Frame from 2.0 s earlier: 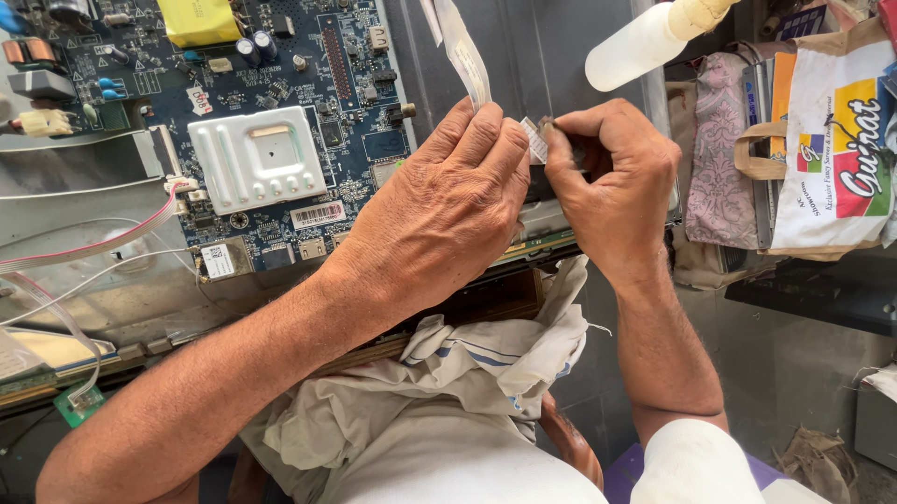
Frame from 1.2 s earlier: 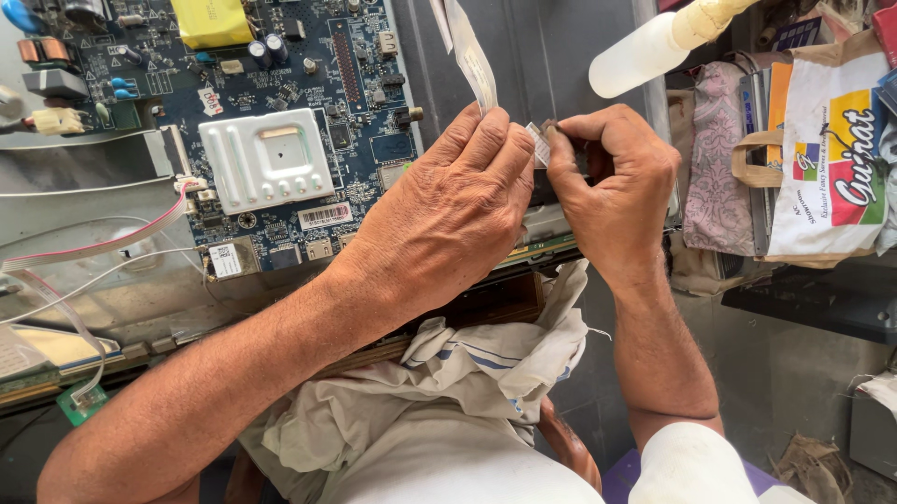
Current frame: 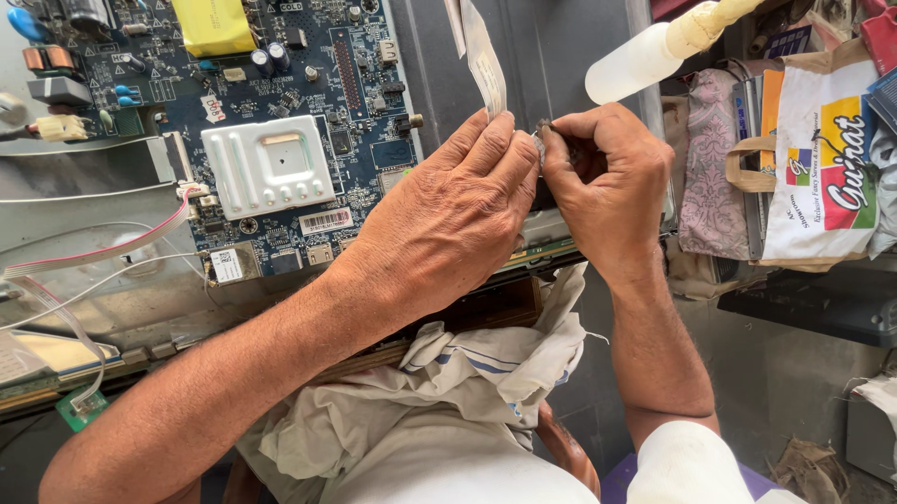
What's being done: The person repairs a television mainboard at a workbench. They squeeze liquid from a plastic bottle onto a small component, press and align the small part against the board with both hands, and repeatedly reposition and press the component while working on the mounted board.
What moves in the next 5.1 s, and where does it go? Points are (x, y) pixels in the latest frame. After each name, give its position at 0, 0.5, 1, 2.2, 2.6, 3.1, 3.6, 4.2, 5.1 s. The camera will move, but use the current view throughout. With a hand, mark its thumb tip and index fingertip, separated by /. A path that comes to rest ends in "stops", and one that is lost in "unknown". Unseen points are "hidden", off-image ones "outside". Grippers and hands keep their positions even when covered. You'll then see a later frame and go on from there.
small metal razor blade: (544, 127) (543, 128) (545, 127) (549, 128) (548, 127) (548, 128) (549, 128) (550, 125) (605, 135)
left hand: (503, 211)/(523, 150) (501, 212)/(521, 152) (498, 212)/(520, 155) (508, 219)/(526, 155) (512, 220)/(529, 154) (515, 223)/(530, 155) (515, 226)/(529, 155) (515, 224)/(531, 149) (523, 239)/(536, 151)
right hand: (552, 133)/(557, 132) (550, 134)/(557, 132) (553, 132)/(558, 130) (554, 135)/(560, 134) (555, 133)/(562, 135) (555, 134)/(562, 135) (554, 135)/(562, 134) (557, 133)/(562, 132) (613, 168)/(606, 115)

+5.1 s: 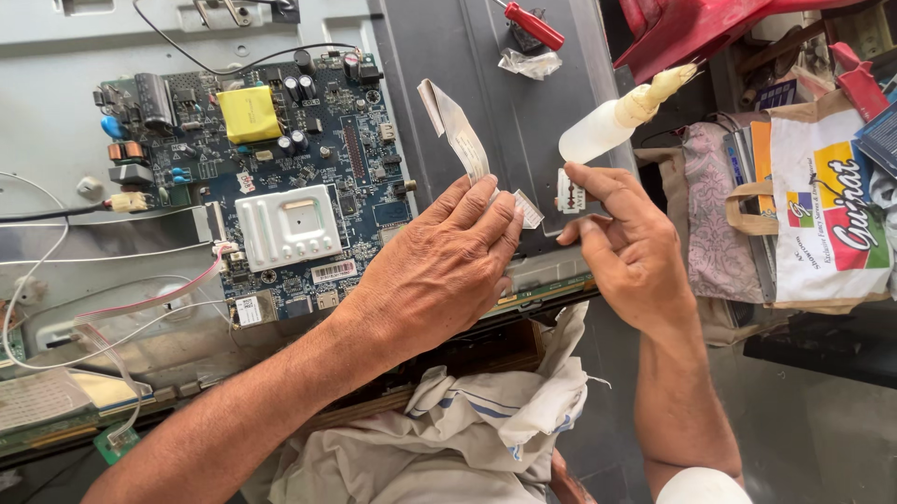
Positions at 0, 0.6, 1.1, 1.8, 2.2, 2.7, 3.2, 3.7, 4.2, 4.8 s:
small metal razor blade: (569, 192) (566, 191) (540, 194) (534, 198) stops
left hand: (504, 282)/(511, 207) (500, 273)/(507, 207) (495, 268)/(504, 206) (484, 259)/(501, 204) stops
right hand: (579, 219)/(567, 176) (559, 203)/(563, 189) (545, 201)/(546, 194) (538, 204)/(544, 200) stops

